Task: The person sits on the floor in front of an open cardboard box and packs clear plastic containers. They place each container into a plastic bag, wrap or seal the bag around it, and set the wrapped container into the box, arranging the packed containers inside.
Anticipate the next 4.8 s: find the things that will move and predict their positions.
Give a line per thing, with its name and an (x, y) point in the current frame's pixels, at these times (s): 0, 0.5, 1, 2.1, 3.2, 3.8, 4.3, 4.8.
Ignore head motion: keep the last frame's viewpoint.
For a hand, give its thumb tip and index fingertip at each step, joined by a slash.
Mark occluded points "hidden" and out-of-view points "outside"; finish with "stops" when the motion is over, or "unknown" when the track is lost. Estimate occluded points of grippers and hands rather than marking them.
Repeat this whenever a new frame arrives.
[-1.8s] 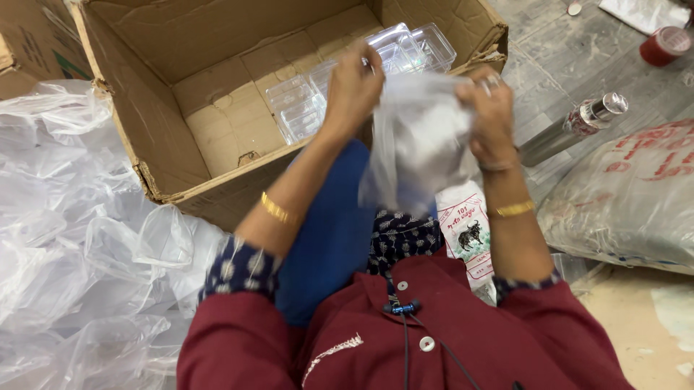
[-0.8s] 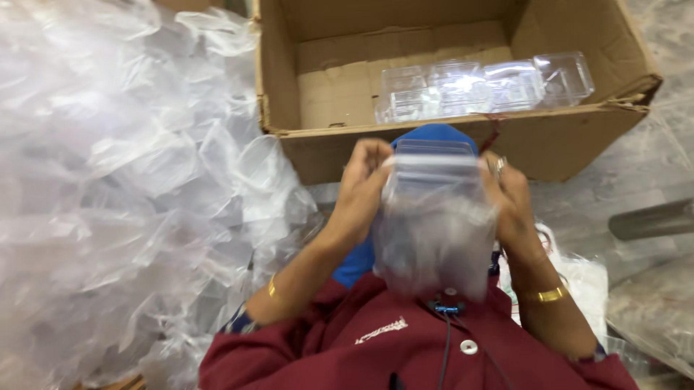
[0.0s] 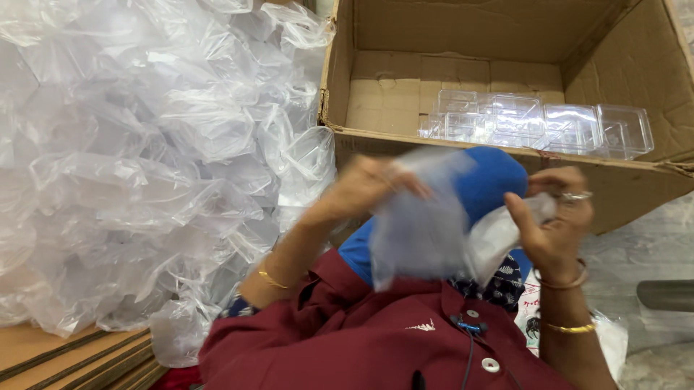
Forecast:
bunch of plastic bags: (504, 230) (528, 243) (546, 224) (570, 268) (495, 265) (489, 272) (487, 267) (484, 263)
clear plastic container half: hidden hidden hidden hidden hidden (449, 123) (449, 121) (440, 63)
left hand: (395, 173)/(409, 185) outside (144, 24)/(113, 11) (454, 117)/(444, 97) (454, 96)/(435, 75) (445, 125)/(435, 118) (447, 125)/(439, 116) (435, 59)/(431, 54)
right hand: (514, 197)/(536, 184) (584, 206)/(573, 214) (603, 209)/(602, 215) (622, 228)/(610, 236) (503, 239)/(508, 239) (493, 248)/(496, 245) (490, 242)/(494, 243) (493, 248)/(495, 241)

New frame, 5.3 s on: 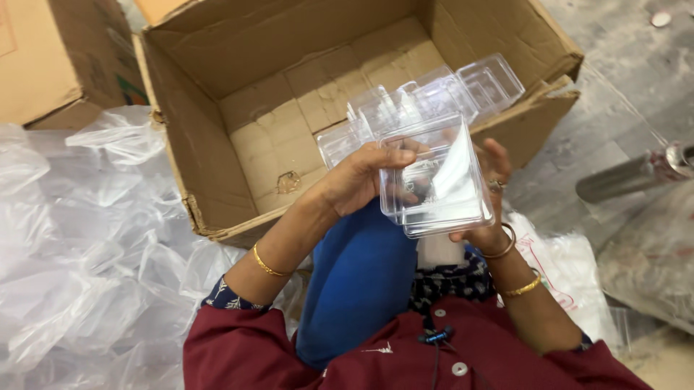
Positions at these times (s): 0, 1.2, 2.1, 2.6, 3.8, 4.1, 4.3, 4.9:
bunch of plastic bags: (447, 222) (451, 249) (460, 257) (472, 284) (426, 283) (427, 282) (435, 278) (428, 285)
clear plastic container half: (436, 179) (457, 212) (466, 216) (504, 268) (407, 252) (412, 258) (423, 258) (422, 260)
clear plastic container: hidden hidden hidden (360, 226) (376, 335) (376, 334) (376, 349) (380, 342)
left hand: (399, 153)/(419, 150) (356, 76)/(349, 72) (320, 130)/(323, 121) (317, 183)/(329, 168) (392, 298)/(379, 229) (396, 322)/(403, 249) (396, 322)/(397, 247) (405, 316)/(404, 242)
right hand: (447, 237)/(483, 147) (468, 232)/(479, 181) (477, 243)/(491, 188) (502, 318)/(550, 227) (394, 293)/(446, 202) (405, 302)/(414, 208) (410, 307)/(420, 205) (409, 314)/(416, 213)

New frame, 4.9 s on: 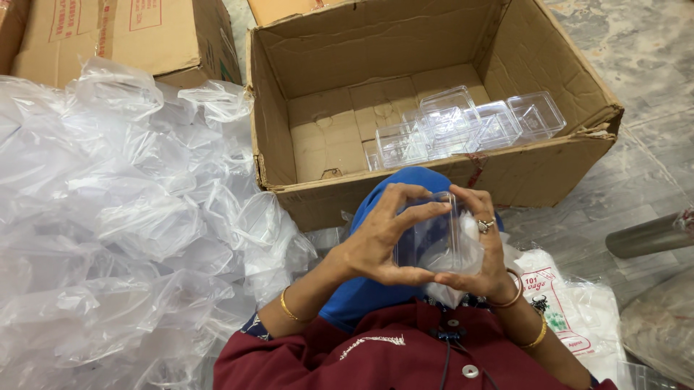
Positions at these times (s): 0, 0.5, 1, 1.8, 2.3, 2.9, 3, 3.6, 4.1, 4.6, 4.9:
bunch of plastic bags: (455, 255) (461, 251) (490, 234) (502, 230) (485, 235) (476, 242) (477, 244) (482, 257) (480, 258) (490, 256) (490, 236)
clear plastic container half: (453, 233) (438, 213) hidden hidden hidden hidden hidden hidden hidden hidden hidden
clear plastic container: (426, 233) (424, 209) (411, 135) (401, 135) stops
clear plastic container: (449, 112) (449, 112) (449, 112) (460, 104) (506, 170) (501, 173) (502, 175) (494, 192) (505, 182) (492, 183) (489, 189)
left hand: (429, 279)/(443, 207) (424, 246)/(425, 175) (411, 161)/(415, 112) (463, 137)/(478, 82) (490, 202)/(495, 139) (467, 223)/(471, 129) (466, 224)/(472, 132) (482, 242)/(483, 162) (503, 231)/(507, 167) (483, 216)/(494, 170) (493, 227)/(497, 169)
right hand: (433, 278)/(456, 190) (455, 253)/(484, 182) (525, 184)/(522, 193) (519, 180)/(531, 182) (493, 203)/(525, 150) (482, 222)/(520, 161) (480, 227)/(520, 160) (471, 246)/(517, 178) (518, 210)/(525, 162) (519, 200)/(500, 160) (493, 216)/(528, 164)

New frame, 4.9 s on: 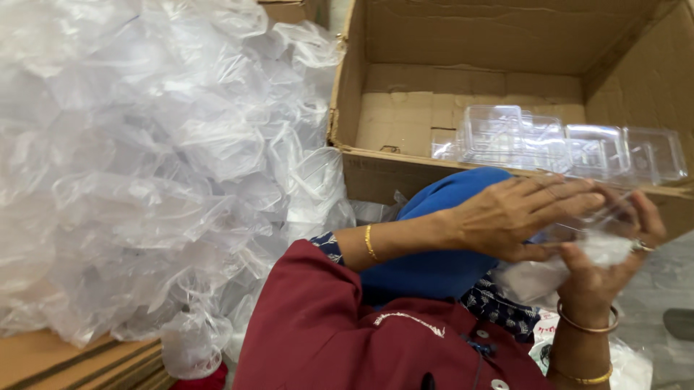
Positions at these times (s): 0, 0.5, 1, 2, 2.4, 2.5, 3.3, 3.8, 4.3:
bunch of plastic bags: (558, 265) (558, 274) (542, 268) (550, 247) (551, 247) (550, 254) (559, 214) (565, 228) (536, 269)
clear plastic container: (586, 217) (582, 201) (488, 113) (507, 116) (507, 116) (507, 116) (507, 116) (505, 121) (508, 229)
clear plastic bag: hidden hidden hidden (538, 239) (544, 238) (552, 234) (517, 196) (502, 186) (489, 271)
left hand: (558, 258)/(595, 199) (560, 217)/(575, 170) (481, 148)/(509, 107) (553, 197)/(546, 194) (574, 225)/(572, 205) (575, 236)/(575, 215) (483, 135)/(473, 118) (465, 131)/(464, 127) (468, 200)/(467, 175)
right hand: (573, 247)/(635, 204) (635, 242)/(613, 203) (580, 242)/(591, 232) (589, 210)/(606, 214) (596, 211)/(611, 217) (602, 210)/(602, 215) (573, 151)/(587, 149) (543, 137)/(535, 140) (552, 210)/(538, 196)

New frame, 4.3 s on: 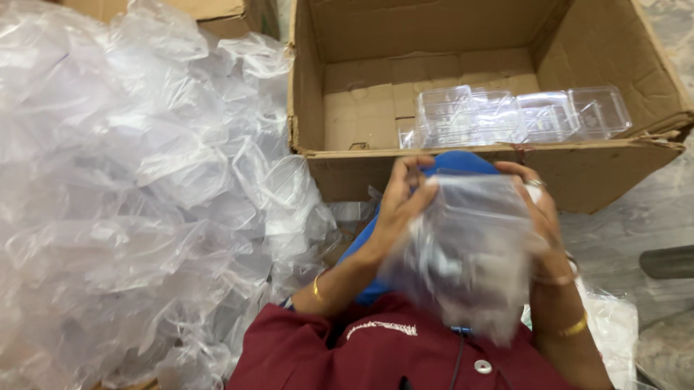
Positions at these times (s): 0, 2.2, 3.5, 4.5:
bunch of plastic bags: (510, 238) (558, 242) (523, 226) (502, 229)
clear plastic bag: hidden hidden (512, 218) (498, 221)
right hand: (515, 180)/(501, 168) (611, 197)/(606, 190) (547, 188)/(577, 190) (558, 169)/(547, 174)

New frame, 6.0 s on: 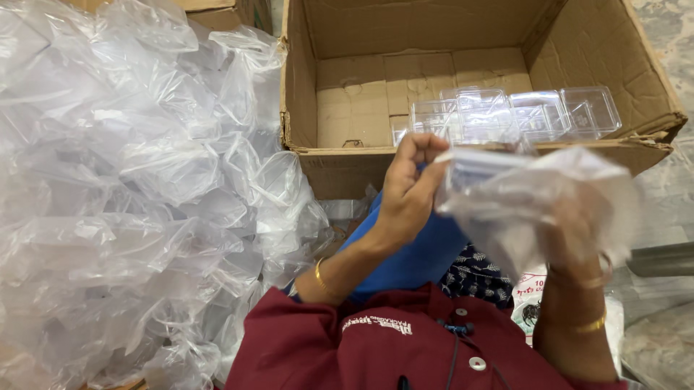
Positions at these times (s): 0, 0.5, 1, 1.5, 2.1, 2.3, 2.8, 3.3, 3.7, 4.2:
bunch of plastic bags: (580, 195) (530, 179) (524, 228) (519, 232) (513, 204) (511, 201) (528, 219) (515, 218) (552, 196) (561, 192)
clear plastic container: (483, 175) (465, 181) (373, 179) (165, 91) hidden hidden hidden hidden hidden hidden
clear plastic bag: (515, 204) (492, 173) (377, 177) (167, 91) hidden hidden hidden hidden hidden hidden
clear plastic bag: hidden hidden hidden hidden hidden (500, 198) (523, 210) (454, 210) (445, 159) (461, 194)
clear plastic container: (434, 119) (434, 119) (434, 119) (434, 119) (434, 119) (434, 119) (434, 119) (434, 119) (438, 122) (466, 144)
left hand: (443, 163)/(443, 149) (443, 165)/(456, 152) (328, 136)/(357, 155) (87, 76)/(119, 73) (346, 113)/(344, 99) (507, 201)/(504, 142) (524, 193)/(539, 184) (428, 142)/(425, 128) (421, 135)/(407, 132) (418, 134)/(419, 130)
right hand: (552, 181)/(538, 183) (507, 155)/(500, 163) (538, 189)/(544, 173) (560, 173)/(561, 187) (532, 166)/(537, 165) (526, 154)/(534, 154) (550, 153)/(546, 163) (512, 153)/(519, 157) (461, 141)/(474, 138) (515, 138)/(503, 142)

